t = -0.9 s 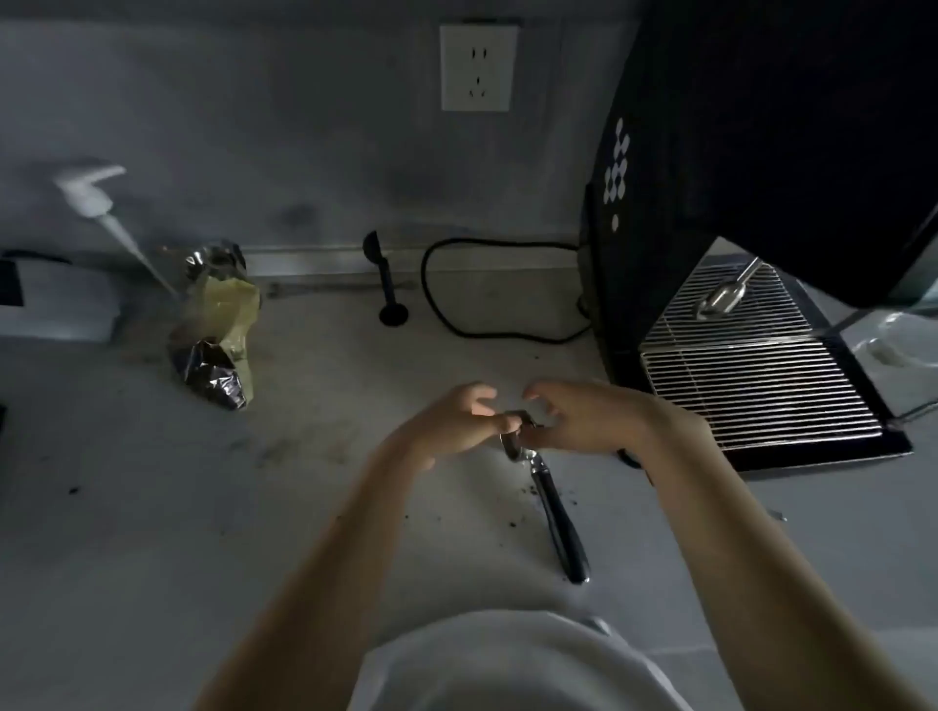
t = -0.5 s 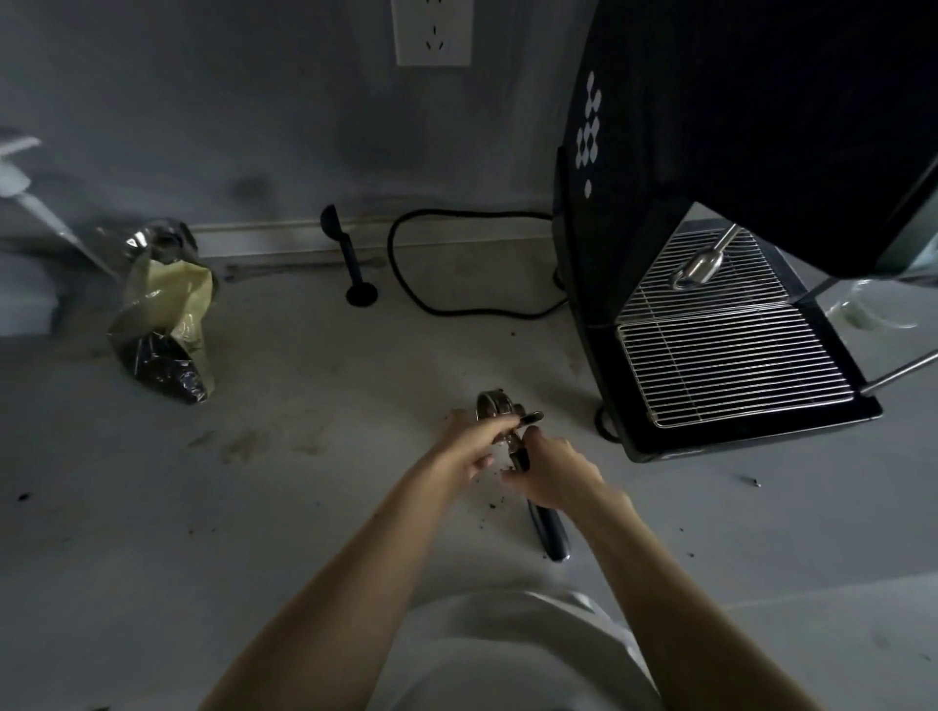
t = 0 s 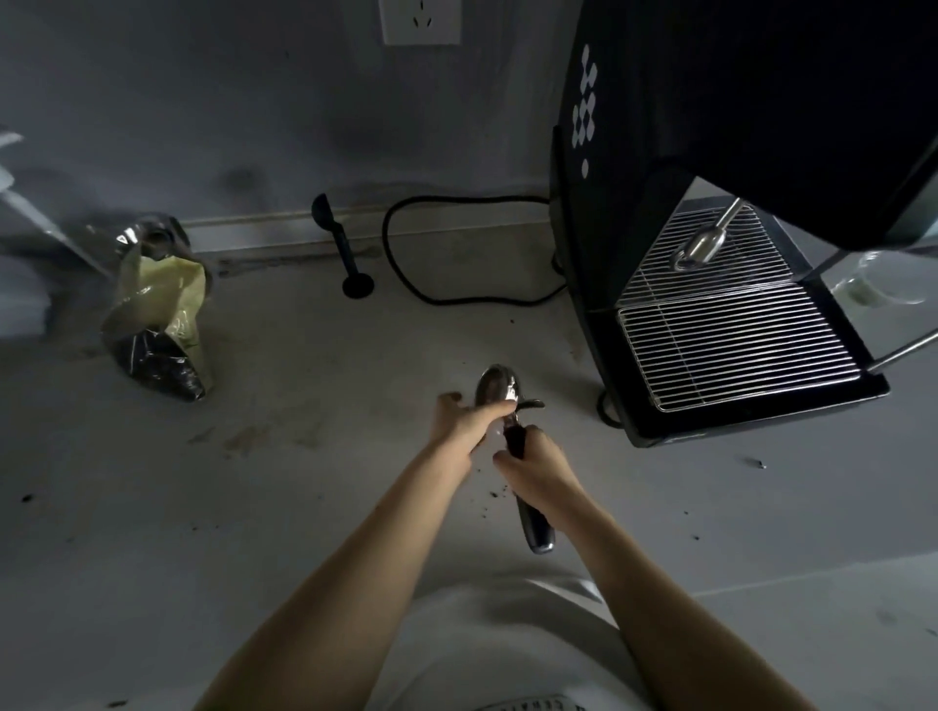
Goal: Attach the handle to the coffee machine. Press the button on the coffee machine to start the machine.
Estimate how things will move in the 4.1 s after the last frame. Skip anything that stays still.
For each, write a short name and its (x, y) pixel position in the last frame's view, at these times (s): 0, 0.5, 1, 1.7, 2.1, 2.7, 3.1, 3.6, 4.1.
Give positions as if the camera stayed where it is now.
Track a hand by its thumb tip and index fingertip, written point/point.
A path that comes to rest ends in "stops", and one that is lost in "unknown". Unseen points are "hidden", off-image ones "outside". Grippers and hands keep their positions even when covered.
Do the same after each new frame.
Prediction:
black-handled metal portafilter: (519, 456) (567, 443) (755, 410) (797, 306) (748, 294) (892, 314) (891, 317) (927, 310) (907, 305)
left hand: (517, 403)/(465, 399) (605, 380)/(560, 351) (829, 322)/(684, 215) outside outside outside outside outside outside
right hand: (502, 462)/(506, 458) (539, 454)/(534, 447) (700, 409)/(725, 422) (790, 259)/(820, 265) (771, 236)/(763, 240) (828, 329)/(867, 316) (832, 321)/(862, 318) (936, 339)/(851, 347) (895, 351)/(848, 347)

